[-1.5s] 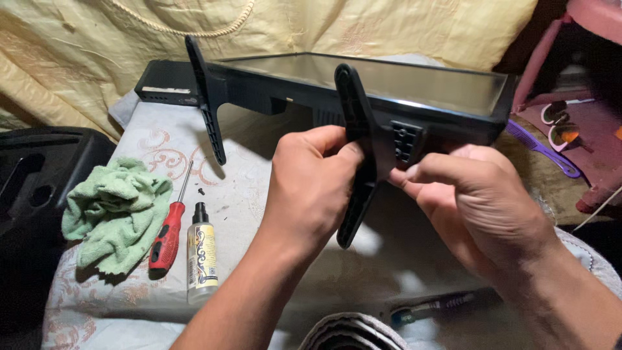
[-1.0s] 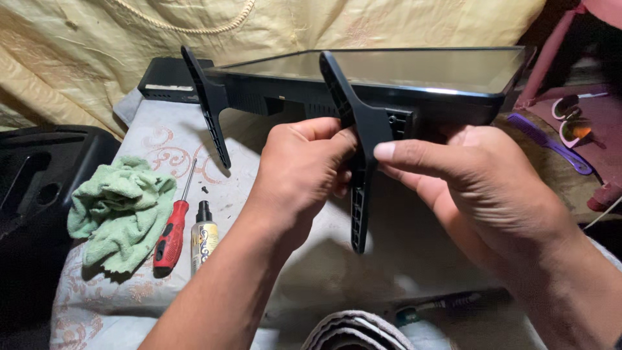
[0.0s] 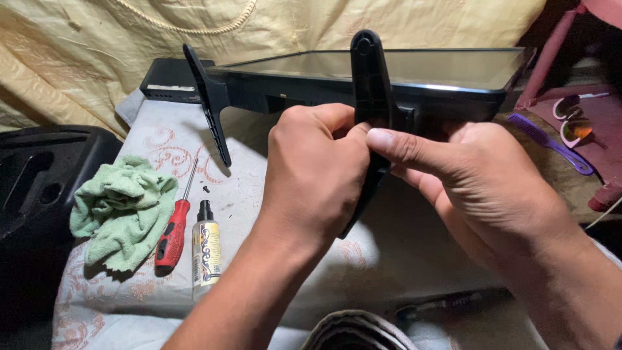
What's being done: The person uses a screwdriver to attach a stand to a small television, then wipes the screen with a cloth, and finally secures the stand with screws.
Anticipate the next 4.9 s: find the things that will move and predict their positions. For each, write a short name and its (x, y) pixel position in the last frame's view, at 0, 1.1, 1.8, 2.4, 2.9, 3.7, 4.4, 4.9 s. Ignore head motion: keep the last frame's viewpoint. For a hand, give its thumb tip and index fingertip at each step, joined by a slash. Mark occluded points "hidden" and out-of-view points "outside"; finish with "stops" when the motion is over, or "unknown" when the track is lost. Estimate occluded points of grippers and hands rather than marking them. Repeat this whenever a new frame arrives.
black V-shaped stand leg: (377, 131) (403, 118) (412, 109) (413, 117) (408, 115) (421, 110) (427, 115) (426, 117)
red-handled screwdriver: (177, 224) (177, 224) (177, 224) (177, 224) (177, 224) (160, 196) (305, 206) (312, 204)
left hand: (365, 126)/(370, 146) (393, 121)/(392, 139) (404, 110)/(401, 140) (272, 122)/(288, 142) (163, 218)/(158, 227) (153, 226)/(167, 212) (303, 235)/(328, 226) (318, 233)/(330, 236)
right hand: (388, 133)/(378, 148) (420, 127)/(395, 146) (429, 117)/(403, 143) (436, 111)/(421, 143) (428, 108)/(409, 137) (447, 98)/(418, 113) (452, 104)/(422, 124) (449, 107)/(422, 132)

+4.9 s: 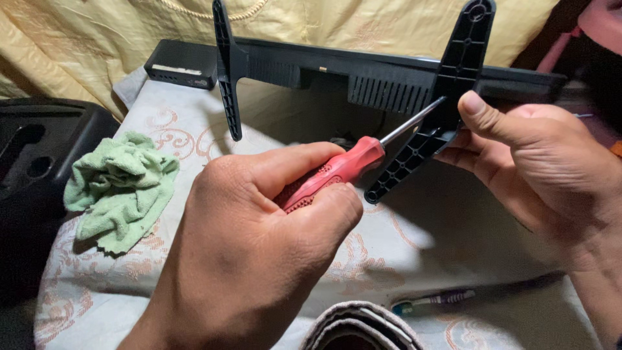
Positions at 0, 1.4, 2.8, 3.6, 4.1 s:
black V-shaped stand leg: (446, 105) (450, 113) (450, 117) (444, 117) (443, 118)
red-handled screwdriver: (354, 161) (352, 148) (345, 146) (339, 143) (339, 143)
left hand: (350, 196)/(359, 204) (353, 182)/(345, 129) (332, 172)/(321, 138) (311, 154)/(295, 103) (312, 187)/(313, 109)
right hand: (471, 95)/(440, 120) (473, 103)/(444, 129) (470, 108)/(443, 131) (463, 106)/(436, 132) (462, 108)/(431, 135)

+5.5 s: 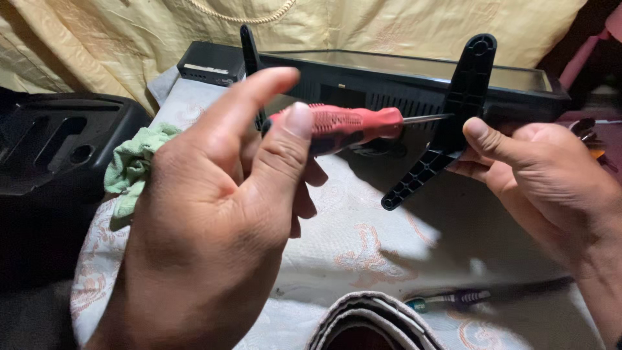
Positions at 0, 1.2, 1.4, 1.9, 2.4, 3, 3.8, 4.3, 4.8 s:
red-handled screwdriver: (358, 126) (363, 138) (358, 139) (365, 131) (363, 130) (361, 128) (364, 130) (368, 128) (375, 131)
left hand: (303, 114)/(309, 87) (316, 138)/(339, 120) (324, 146)/(339, 139) (325, 136)/(349, 106) (327, 149)/(346, 125) (322, 118)/(348, 111) (319, 121)/(337, 107) (335, 142)/(351, 113) (326, 130)/(359, 118)

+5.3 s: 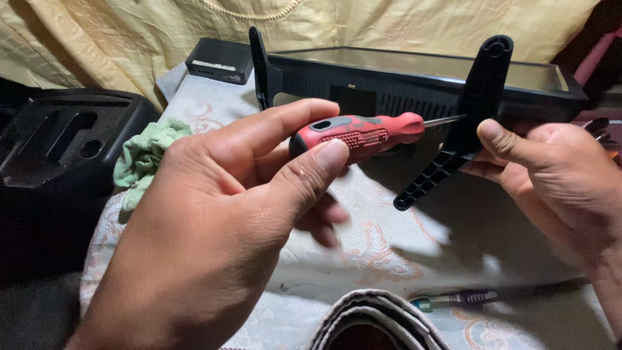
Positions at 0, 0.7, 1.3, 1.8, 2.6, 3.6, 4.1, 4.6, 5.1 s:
red-handled screwdriver: (371, 133) (374, 137) (378, 139) (388, 132) (389, 135) (392, 156) (398, 172) (397, 171) (404, 176)
left hand: (337, 145)/(364, 122) (337, 159)/(341, 142) (327, 135)/(353, 125) (353, 151)/(370, 127) (359, 151)/(361, 160) (380, 168)/(392, 202) (403, 196)/(391, 188) (406, 199)/(400, 218) (423, 187)/(424, 211)
right hand: (485, 121)/(462, 140) (485, 122)/(460, 139) (485, 121)/(459, 140) (497, 114)/(468, 136) (493, 119)/(468, 140) (481, 131)/(462, 145) (483, 131)/(468, 151) (484, 128)/(479, 154) (483, 130)/(478, 153)

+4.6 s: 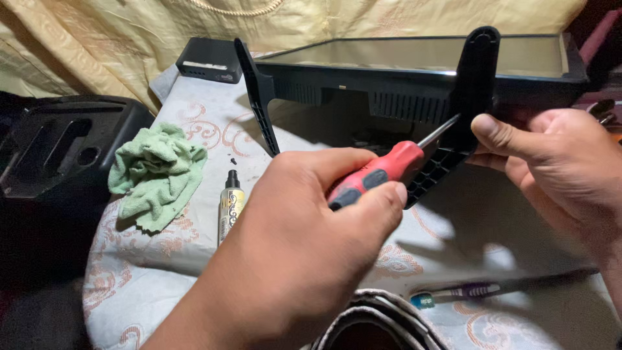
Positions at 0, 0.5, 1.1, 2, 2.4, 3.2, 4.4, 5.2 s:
small black television: (400, 74) (402, 76) (405, 77) (409, 84) (405, 87) (396, 95) (391, 99) (391, 99)
black V-shaped stand leg: (466, 121) (465, 125) (473, 127) (491, 145) (489, 165) (479, 180) (470, 176) (476, 176)
red-handled screwdriver: (389, 169) (399, 172) (417, 177) (442, 187) (384, 201) (285, 163) (196, 174) (200, 197)
left hand: (398, 199)/(393, 218) (416, 185)/(420, 209) (419, 210)/(392, 229) (436, 225)/(408, 231) (378, 232)/(379, 214) (286, 167)/(287, 203) (197, 185)/(211, 187) (212, 212)/(200, 184)
right hand: (484, 115)/(479, 143) (482, 118)/(478, 142) (489, 125)/(475, 137) (508, 149)/(479, 164) (507, 161)/(478, 166) (584, 123)/(485, 134) (583, 124)/(474, 155) (424, 213)/(430, 203)

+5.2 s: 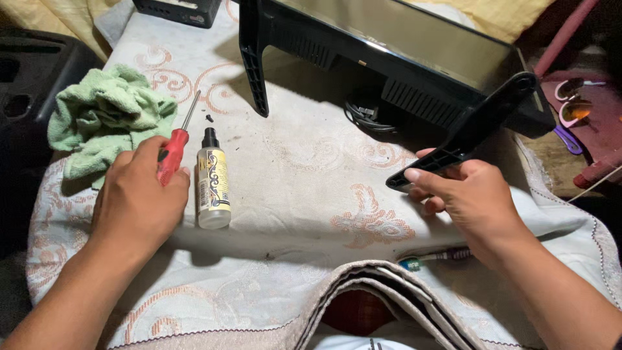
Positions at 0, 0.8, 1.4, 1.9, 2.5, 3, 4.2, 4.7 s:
black V-shaped stand leg: (468, 136) (466, 132) (465, 139) (450, 131) (447, 127) (468, 128) stops
red-handled screwdriver: (176, 148) (176, 147) (177, 148) (182, 131) (194, 105) stops
left hand: (181, 172)/(163, 139) (180, 175)/(163, 142) (181, 173)/(166, 147) (183, 154)/(170, 141) (196, 127)/(196, 117) (207, 130)/(209, 125) (314, 148)/(307, 139) (221, 142)/(222, 151)
right hand: (414, 173)/(416, 164) (417, 172)/(420, 177) (474, 141)/(443, 139) (479, 142)/(450, 134) (476, 153)/(457, 145) (437, 195)/(427, 214) (332, 162)/(313, 160) (348, 170)/(351, 175)

